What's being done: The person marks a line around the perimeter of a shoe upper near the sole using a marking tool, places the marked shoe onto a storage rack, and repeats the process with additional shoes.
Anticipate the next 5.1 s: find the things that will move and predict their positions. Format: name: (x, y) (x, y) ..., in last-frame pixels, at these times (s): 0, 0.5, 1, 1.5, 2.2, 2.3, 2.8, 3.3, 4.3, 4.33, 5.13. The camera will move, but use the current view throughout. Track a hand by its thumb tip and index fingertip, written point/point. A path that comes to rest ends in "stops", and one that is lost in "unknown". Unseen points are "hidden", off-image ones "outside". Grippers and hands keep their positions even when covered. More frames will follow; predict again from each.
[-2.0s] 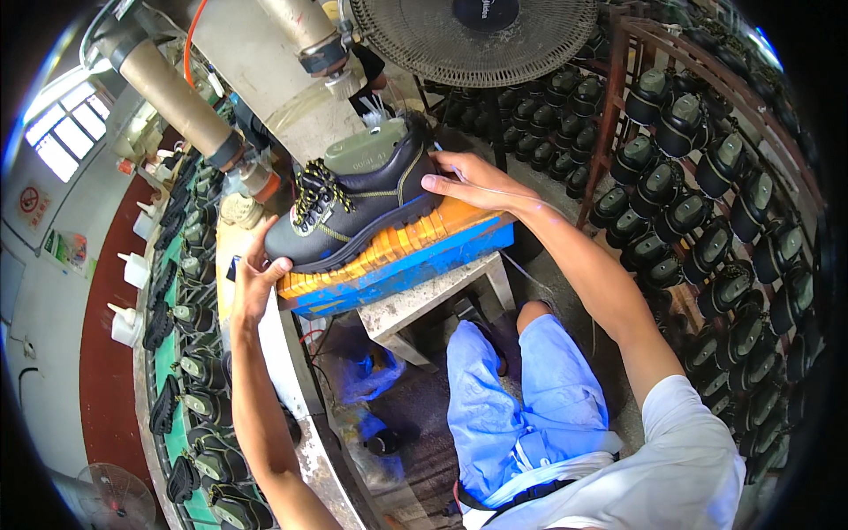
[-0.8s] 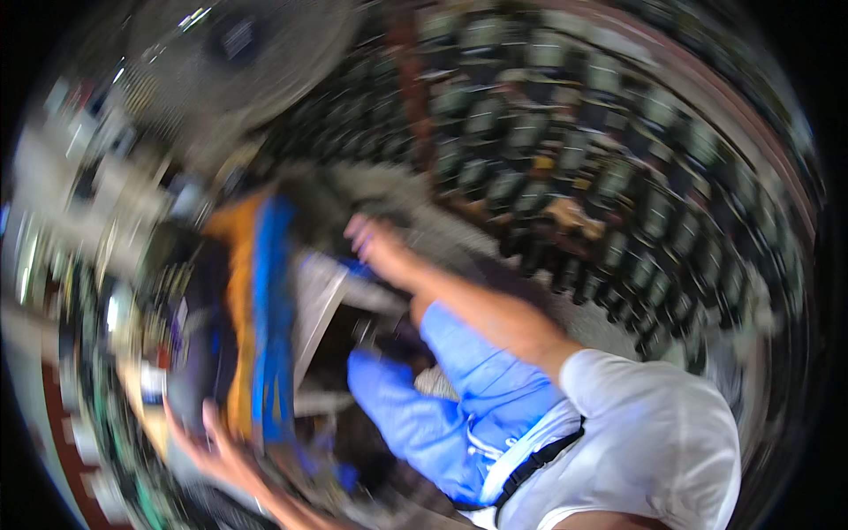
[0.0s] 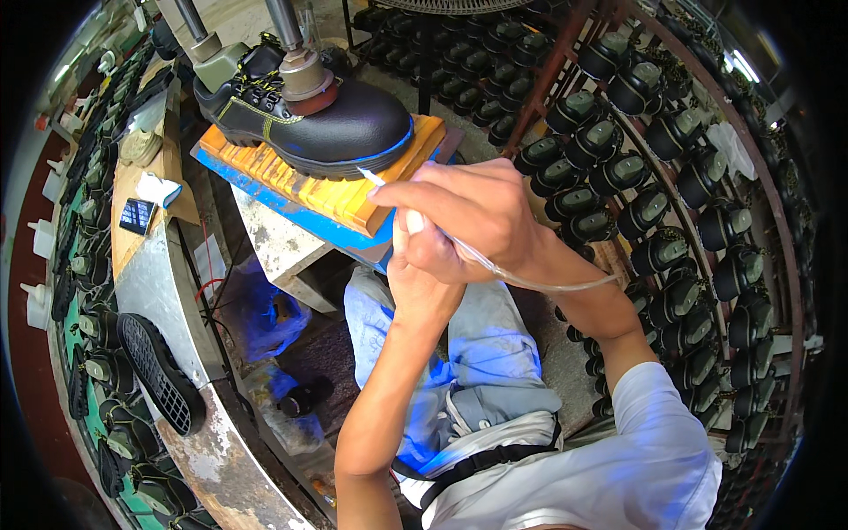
black shoe upper on green last: (307, 113) (296, 142) (251, 129) (267, 109) (263, 108) (269, 106) (282, 95) (286, 102) (253, 98) (258, 99) (381, 251)
blue marking pen with tube: (398, 199) (364, 219) (263, 192) (359, 118) (288, 194) (280, 186) (341, 117) (432, 105) (356, 73) (362, 67) (555, 268)
orange and blue turntable block: (318, 185) (315, 218) (295, 183) (299, 173) (290, 198) (296, 189) (319, 167) (310, 177) (317, 158) stops
black rubber sole template: (302, 156) (306, 208) (269, 165) (277, 146) (284, 155) (288, 143) (300, 121) (300, 139) (280, 139) (284, 138) (275, 121)
left hand: (472, 231)/(439, 191) (366, 275)/(363, 254) (191, 256)/(166, 249) (225, 218)/(159, 202) (198, 279)/(203, 262) (176, 277)/(189, 245) (172, 241)/(184, 218) (166, 199)/(172, 187) (248, 114)/(225, 83) (251, 116)/(220, 81) (352, 290)/(347, 223)
right hand: (411, 218)/(394, 195) (384, 250)/(371, 220) (280, 201)/(263, 189) (378, 130)/(359, 118) (316, 199)/(286, 193) (301, 196)/(277, 184) (362, 135)/(342, 119) (447, 116)/(428, 102) (310, 142)/(338, 93) (313, 139)/(339, 91) (577, 271)/(514, 279)

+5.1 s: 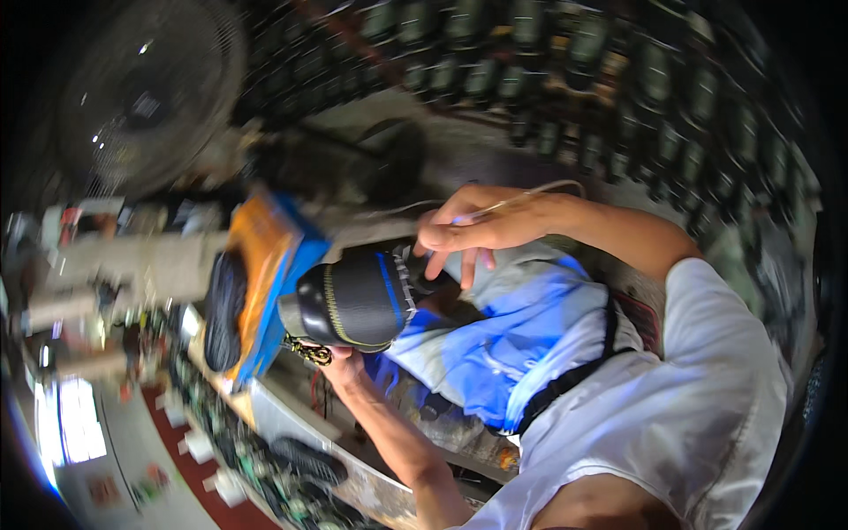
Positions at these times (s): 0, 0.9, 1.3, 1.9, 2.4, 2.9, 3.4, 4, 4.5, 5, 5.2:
black shoe upper on green last: (351, 298) (581, 116) (581, 116) (581, 116) hidden hidden hidden hidden hidden hidden hidden
black shoe upper on green last: hidden hidden (651, 162) (644, 192) (488, 239) (209, 361) (215, 295) (217, 298) (219, 301) (221, 294) (216, 299)
blue marking pen with tube: (431, 228) hidden hidden hidden (547, 181) (357, 196) (220, 226) (216, 228) hidden hidden hidden
black rubber sole template: (224, 311) (224, 311) (224, 311) (224, 311) (224, 311) (229, 299) (242, 310) (241, 313) stops
left hand: (335, 355)/(313, 308) (474, 223)/(473, 199) (481, 231)/(481, 211) (527, 229)/(529, 209) (379, 230)/(385, 185) (253, 401)/(200, 417) (248, 359)/(193, 344) (250, 364)/(195, 343) (235, 376)/(207, 348) (203, 336)/(206, 338) (209, 348)/(202, 338)
right hand: (420, 239)/(424, 255) (586, 143)/(575, 144) (647, 177)/(627, 182) (654, 220)/(643, 220) (582, 251)/(540, 208) (250, 284)/(224, 242) (251, 274)/(223, 249) (250, 267)/(226, 246) (252, 264)/(227, 242) (250, 264)/(224, 241) (242, 263)/(224, 240)

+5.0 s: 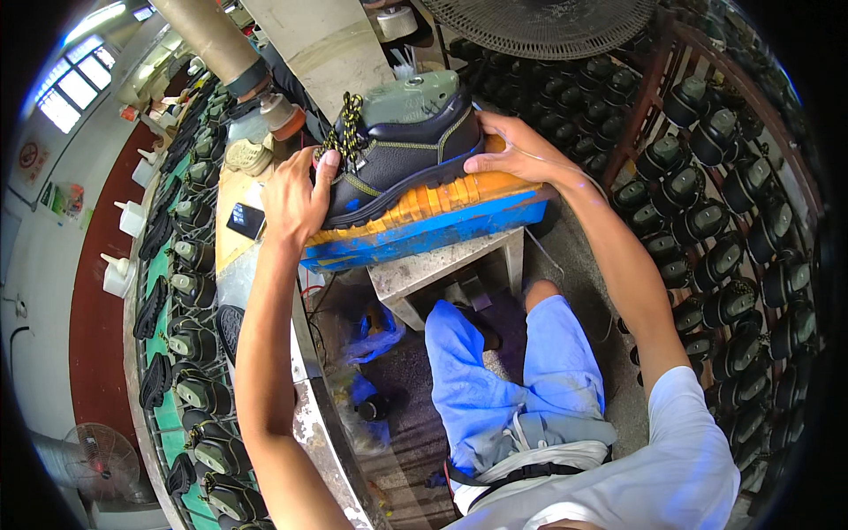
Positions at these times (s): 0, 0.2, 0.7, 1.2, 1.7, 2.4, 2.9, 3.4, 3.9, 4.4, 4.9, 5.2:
black shoe upper on green last: (395, 148) (386, 147) (386, 148) (382, 151) (385, 170) (430, 161) (423, 199) (374, 179) (379, 150) (392, 171) (397, 145) (397, 140)
blue marking pen with tube: hidden hidden (484, 112) (483, 115) (554, 203) (510, 242) (484, 269) (386, 236) (472, 184) (434, 239) (412, 198) (476, 172)
orange and blue turntable block: (424, 215) (424, 215) (424, 215) (424, 215) (433, 214) (431, 225) (432, 267) (417, 225) (414, 220) (415, 249) (429, 213) (432, 210)
black rubber sole template: (404, 185) (400, 190) (403, 189) (400, 195) (410, 221) (438, 215) (434, 264) (392, 212) (390, 192) (406, 232) (413, 170) (414, 166)
left hand: (334, 155)/(318, 156) (324, 170)/(315, 152) (313, 218)/(292, 165) (312, 236)/(294, 168) (358, 256)/(310, 217) (582, 272)/(551, 237) (475, 316)/(478, 302) (320, 281)/(288, 269) (334, 242)/(275, 220) (371, 315)/(372, 305) (298, 266)/(306, 248) (283, 254)/(299, 232)
right hand: (467, 170)/(454, 124) (468, 162)/(457, 124) (464, 146)/(454, 128) (462, 146)/(454, 128) (566, 192)/(546, 185) (525, 263)/(513, 246) (518, 278)/(490, 270) (408, 246)/(392, 236) (490, 198)/(476, 185) (459, 260)/(439, 244) (431, 213)/(416, 200) (491, 188)/(476, 174)

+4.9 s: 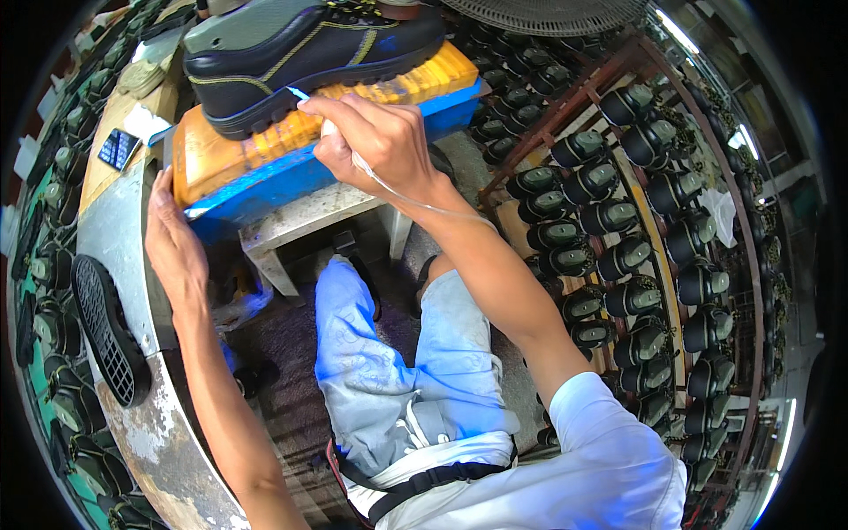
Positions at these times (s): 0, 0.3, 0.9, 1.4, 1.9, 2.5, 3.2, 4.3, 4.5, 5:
black shoe upper on green last: (307, 60) (314, 60) (286, 61) (360, 56) outside (616, 262) (563, 403) (586, 393) (586, 393) hidden
black shoe upper on green last: hidden hidden hidden hidden hidden hidden (623, 422) (596, 429) (569, 444) (693, 368)
blue marking pen with tube: (313, 106) (399, 91) (525, 98) (398, 85) (530, 147) (650, 240) hidden hidden hidden (583, 338)
orange and blue turntable block: (325, 139) (322, 144) (295, 146) (332, 158) (315, 153) stops
black rubber sole template: (318, 89) (317, 92) (284, 104) (358, 121) (339, 74) (466, 108) stops
left hand: (157, 190)/(173, 172) (146, 178)/(170, 155) (156, 161)/(159, 144) (269, 130)/(217, 80) (262, 38)/outside (557, 263)/(521, 167) (547, 405)/(578, 404) (509, 364)/(512, 358) (521, 373)/(532, 363) (466, 298)/(550, 258)
right hand: (331, 130)/(317, 108) (411, 114)/(398, 93) (540, 117)/(522, 91) (317, 159)/(374, 90) (335, 112)/(369, 58) (642, 265)/(612, 229) (528, 433)/(509, 429) (570, 443)/(560, 432) (529, 475)/(515, 473) (573, 381)/(556, 342)

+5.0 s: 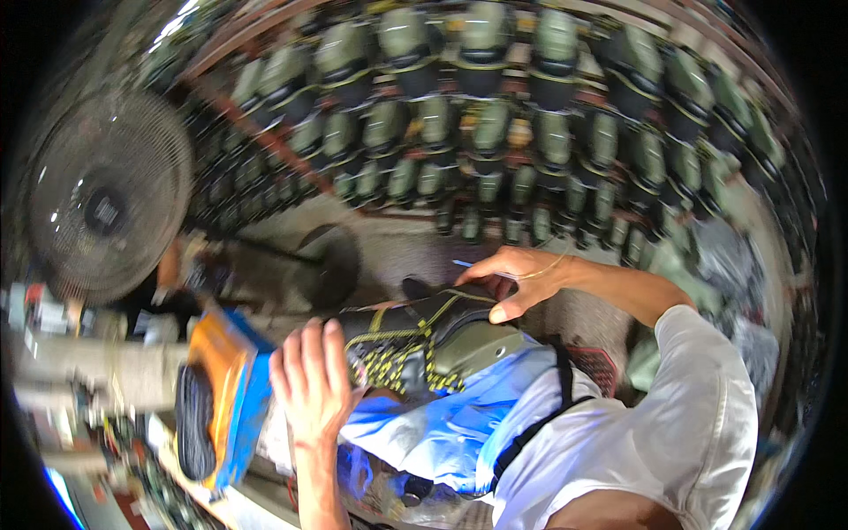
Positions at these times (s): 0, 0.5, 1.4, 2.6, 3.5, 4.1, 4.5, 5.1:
black shoe upper on green last: (424, 344) (176, 473) (151, 441) (156, 463) (162, 459) (163, 459) (177, 449) (190, 487)
blue marking pen with tube: (470, 265) (189, 334) (182, 333) (178, 336) (169, 341) (173, 338) (194, 333) (229, 324)
orange and blue turntable block: (228, 391) (228, 391) (228, 391) (228, 391) (228, 391) (228, 391) (228, 391) (253, 411)
black rubber sole template: (193, 421) (194, 413) (203, 423) (199, 433) (199, 442) (204, 438) (216, 431) (229, 456)
left hand: (356, 377)/(328, 326) (228, 500)/(177, 510) (220, 459)/(167, 445) (216, 447)/(178, 444) (203, 479)/(173, 461) (221, 480)/(178, 456) (225, 484)/(181, 462) (239, 482)/(217, 494)
right hand: (496, 317)/(462, 292) (219, 390)/(191, 355) (216, 379)/(188, 353) (217, 376)/(189, 356) (190, 377)/(185, 357) (193, 372)/(181, 353) (128, 339)/(144, 353) (222, 324)/(212, 327)

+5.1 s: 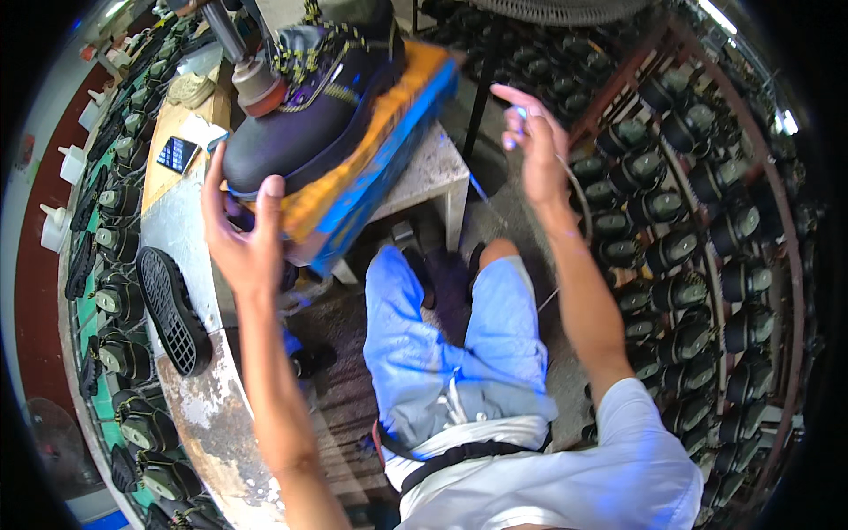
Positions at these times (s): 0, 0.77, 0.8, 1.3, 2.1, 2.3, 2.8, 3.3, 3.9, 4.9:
black shoe upper on green last: (315, 99) (382, 97) (384, 105) (308, 103) (348, 80) (339, 86) (350, 65) (360, 71) (327, 64) (233, 70)
blue marking pen with tube: (519, 115) (463, 175) (460, 182) (319, 164) (415, 146) (374, 159) (354, 118) (472, 104) (439, 123) (451, 69)
orange and blue turntable block: (364, 159) (383, 163) (385, 173) (339, 156) (372, 158) (345, 180) (366, 145) (370, 145) (403, 132) (493, 141)
black rubber sole template: (331, 152) (378, 145) (382, 158) (324, 141) (340, 139) (344, 150) (367, 99) (368, 108) (352, 94) (357, 94)
left hand: (279, 180)/(225, 155) (493, 235)/(490, 201) (483, 239)/(482, 206) (251, 235)/(224, 216) (400, 253)/(383, 222) (290, 250)/(291, 239) (223, 197)/(230, 180) (211, 167)/(228, 149) (247, 232)/(237, 207) (204, 120)/(184, 89)
right hand: (525, 108)/(497, 91) (486, 205)/(464, 182) (486, 207)/(461, 186) (341, 173)/(324, 166) (439, 176)/(418, 153) (402, 189)/(379, 166) (376, 133)/(355, 118) (489, 126)/(474, 107) (445, 151)/(426, 119) (382, 127)/(397, 74)

